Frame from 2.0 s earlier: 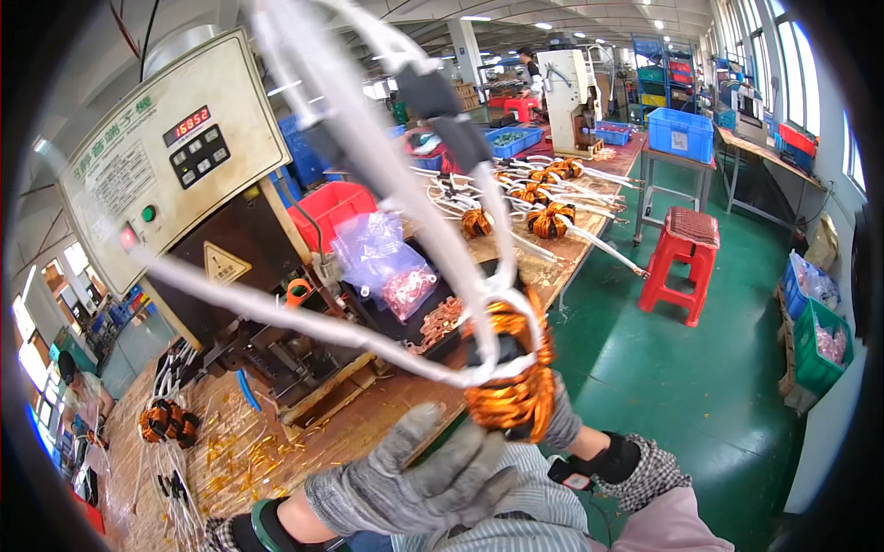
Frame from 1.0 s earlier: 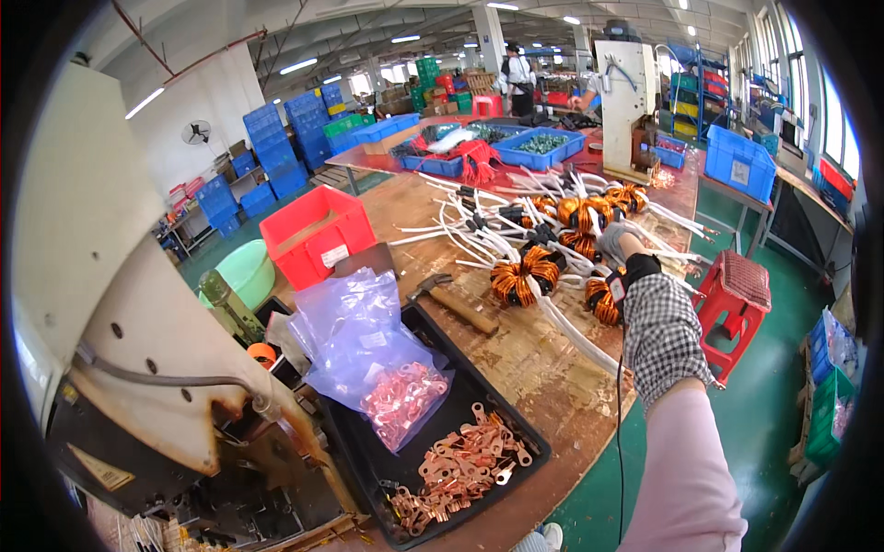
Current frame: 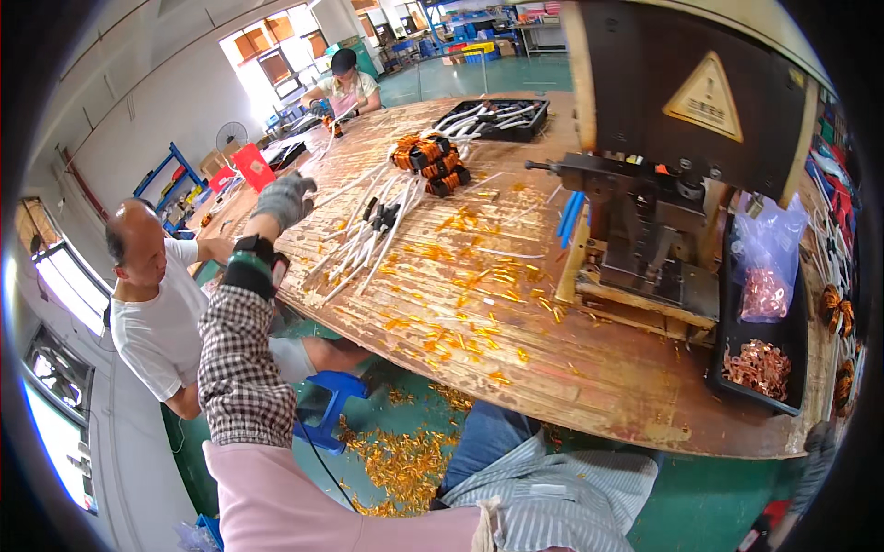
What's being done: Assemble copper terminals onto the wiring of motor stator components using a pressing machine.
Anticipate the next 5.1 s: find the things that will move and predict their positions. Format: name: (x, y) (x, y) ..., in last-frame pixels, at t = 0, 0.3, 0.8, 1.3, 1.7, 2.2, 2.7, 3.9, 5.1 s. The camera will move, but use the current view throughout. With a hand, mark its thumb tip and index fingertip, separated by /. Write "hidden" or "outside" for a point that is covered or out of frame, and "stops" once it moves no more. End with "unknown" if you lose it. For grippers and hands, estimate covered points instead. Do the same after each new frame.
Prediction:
copper-wound coil with white leads: (421, 152) (421, 152) (417, 156) (456, 159) (477, 226) (471, 240) (497, 267) (489, 268) (476, 252)
left hand: (312, 204)/(315, 190) (368, 198)/(362, 181) (369, 187)/(360, 185) (411, 170)/(409, 158) (410, 265)/(409, 249) (422, 380)/(415, 342) (399, 289)/(417, 280) (410, 213)/(410, 213) (462, 249)/(459, 213)
right hand: (808, 428)/(800, 418) (666, 440)/(672, 431) (647, 431)/(661, 413) (638, 424)/(647, 421) (643, 415)/(650, 415) (463, 325)/(453, 335) (520, 373)/(514, 388) (634, 346)/(641, 357) (607, 329)/(616, 331)

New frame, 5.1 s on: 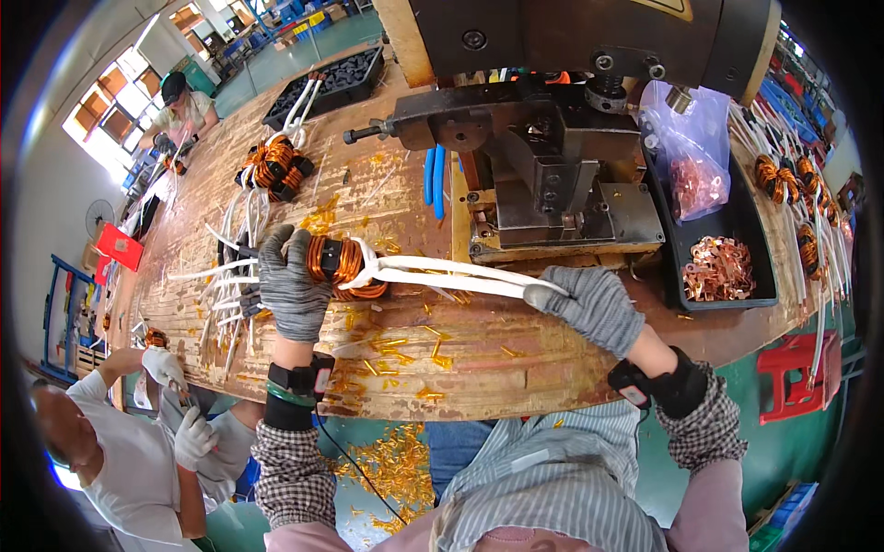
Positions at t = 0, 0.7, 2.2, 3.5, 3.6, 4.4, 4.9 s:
copper-wound coil with white leads: (338, 266) (332, 273) (417, 277) (354, 279) (356, 281) (332, 284) (338, 260)
copper ring terminal: hidden hidden hidden (577, 271) (583, 272) (576, 248) (578, 228)
left hand: (325, 261)/(301, 227) (480, 306)/(482, 278) (542, 274)/(544, 263) (556, 264)/(561, 244) (557, 267)/(565, 248) (477, 267)/(498, 241) (478, 241)/(493, 223)
right hand: (533, 300)/(543, 291) (540, 320)/(538, 346) (693, 251)/(686, 229) (598, 270)/(593, 262) (603, 272)/(597, 264) (597, 252)/(592, 238) (603, 219)/(590, 204)

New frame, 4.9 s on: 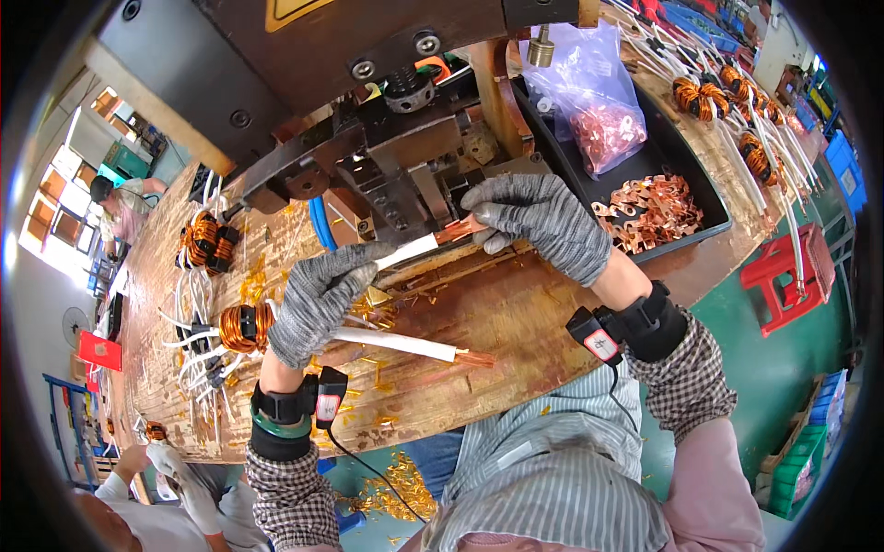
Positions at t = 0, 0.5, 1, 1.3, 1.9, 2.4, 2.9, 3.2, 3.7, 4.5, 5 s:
copper ring terminal: (463, 228) (449, 221) (446, 211) (443, 209) (436, 209) (446, 226) (475, 268) (481, 271) (483, 317) (485, 380) (472, 337)
left hand: (369, 272)/(380, 249) (359, 262)/(370, 243) (348, 261)/(356, 245) (341, 259)/(350, 241) (340, 259)/(347, 242) (350, 270)/(357, 252) (374, 300)/(388, 281) (384, 305)/(397, 283) (368, 346)/(359, 282) (369, 324)/(339, 323) (390, 310)/(382, 288)
right hand: (485, 211)/(470, 199) (468, 207)/(458, 200) (457, 200)/(453, 193) (457, 195)/(455, 193) (483, 176)/(484, 177) (560, 190)/(552, 197) (498, 267)/(490, 284) (503, 287)/(502, 264) (459, 289)/(475, 263) (460, 316)/(466, 291) (429, 275)/(454, 276)

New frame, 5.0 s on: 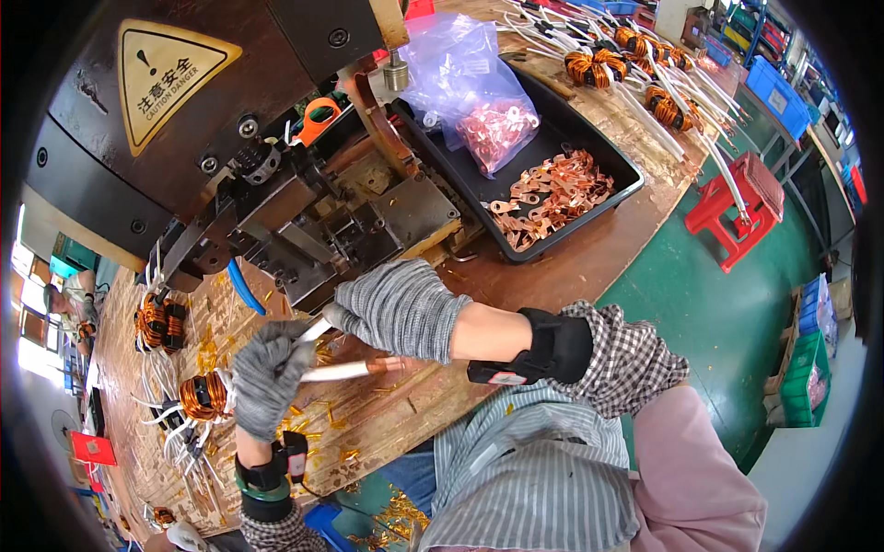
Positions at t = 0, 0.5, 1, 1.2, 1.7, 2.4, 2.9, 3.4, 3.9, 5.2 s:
copper-wound coil with white leads: (207, 395) (211, 395) (207, 397) (207, 397) (207, 399) (197, 392) (193, 382) (197, 379) (197, 381) (203, 409)
copper ring terminal: (396, 363) (409, 344) (405, 341) (408, 340) (408, 342) (399, 322) (377, 308) (363, 303) (361, 306) (419, 364)
copper ring terminal: hidden hidden (421, 265) (391, 297) (369, 317) (348, 288) (341, 265) (337, 250) (334, 249) (398, 335)
left hand: (315, 357)/(303, 338) (356, 341)/(349, 314) (358, 337)/(353, 313) (360, 335)/(354, 314) (364, 337)/(354, 312) (296, 337)/(298, 317) (279, 323)/(283, 307) (273, 316)/(274, 304) (270, 318)/(272, 304) (331, 367)/(332, 344)
right hand: (335, 317)/(362, 312) (512, 204)/(500, 187) (430, 247)/(427, 234) (401, 280)/(397, 274) (383, 310)/(381, 303) (363, 277)/(361, 270) (360, 245)/(349, 239) (347, 233)/(337, 228) (348, 233)/(346, 229) (413, 321)/(425, 337)

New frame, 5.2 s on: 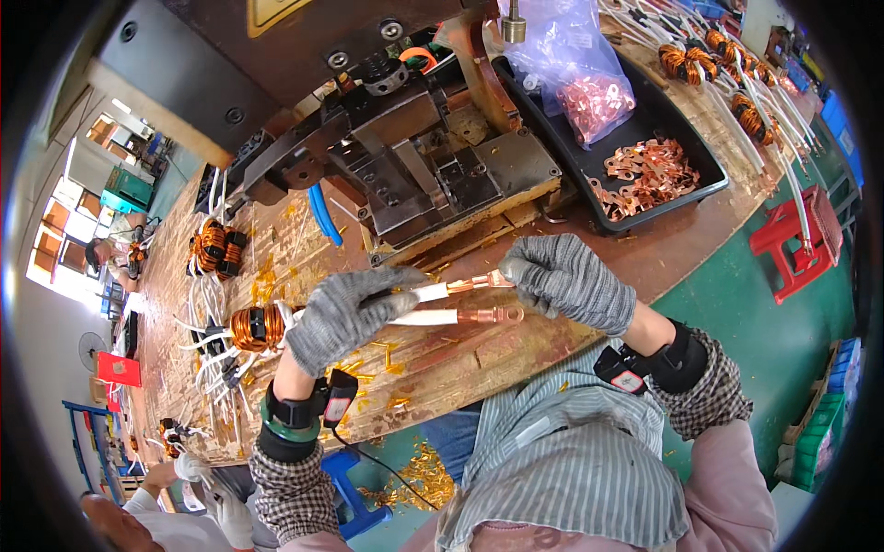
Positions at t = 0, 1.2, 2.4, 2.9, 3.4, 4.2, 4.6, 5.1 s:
copper-wound coil with white leads: (261, 327) (276, 330) (291, 433) (779, 384) (814, 224) (699, 25) (665, 33) hidden
copper ring terminal: (503, 315) (500, 296) hidden hidden hidden hidden hidden hidden
left hand: (413, 302)/(415, 280) (279, 359)/(246, 316) (194, 260)/(252, 207) unknown
right hand: (509, 268)/(514, 288) (444, 283)/(437, 232) (463, 445)/(456, 416) (680, 423)/(691, 362) (816, 254)/(793, 245) (686, 20)/(691, 32) (675, 55)/(676, 62) (700, 148)/(692, 146)

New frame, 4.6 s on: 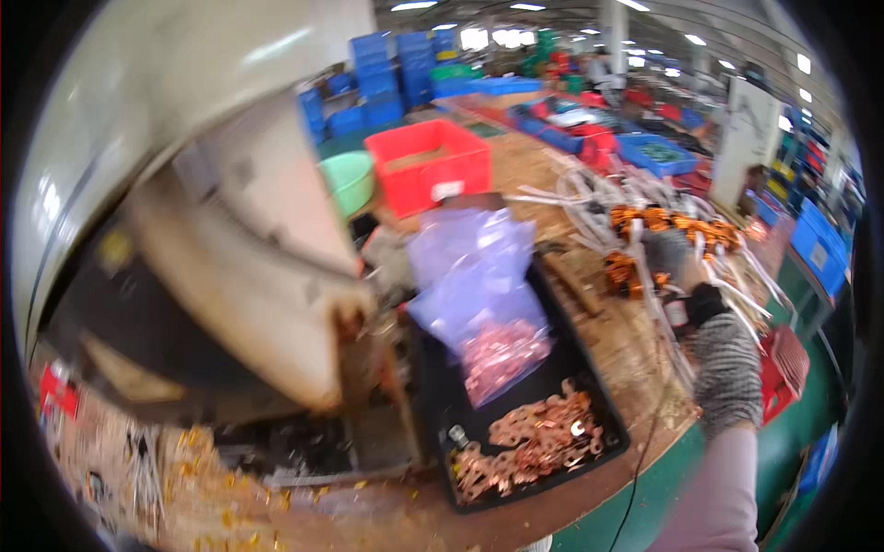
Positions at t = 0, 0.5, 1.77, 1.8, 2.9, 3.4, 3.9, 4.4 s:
copper-wound coil with white leads: (168, 370) (168, 370) (155, 381) (154, 380) (184, 410) (158, 434) outside outside
left hand: (240, 450)/(240, 445) (140, 475)/(131, 467) (106, 380)/(98, 375) (104, 381)/(95, 373) (209, 424)/(181, 393) (152, 423)/(140, 403) outside outside
right hand: (647, 251)/(646, 257) (640, 378)/(634, 372) (486, 527)/(489, 526) (487, 527)/(490, 526) (477, 528)/(479, 523) (454, 533)/(460, 525) unknown

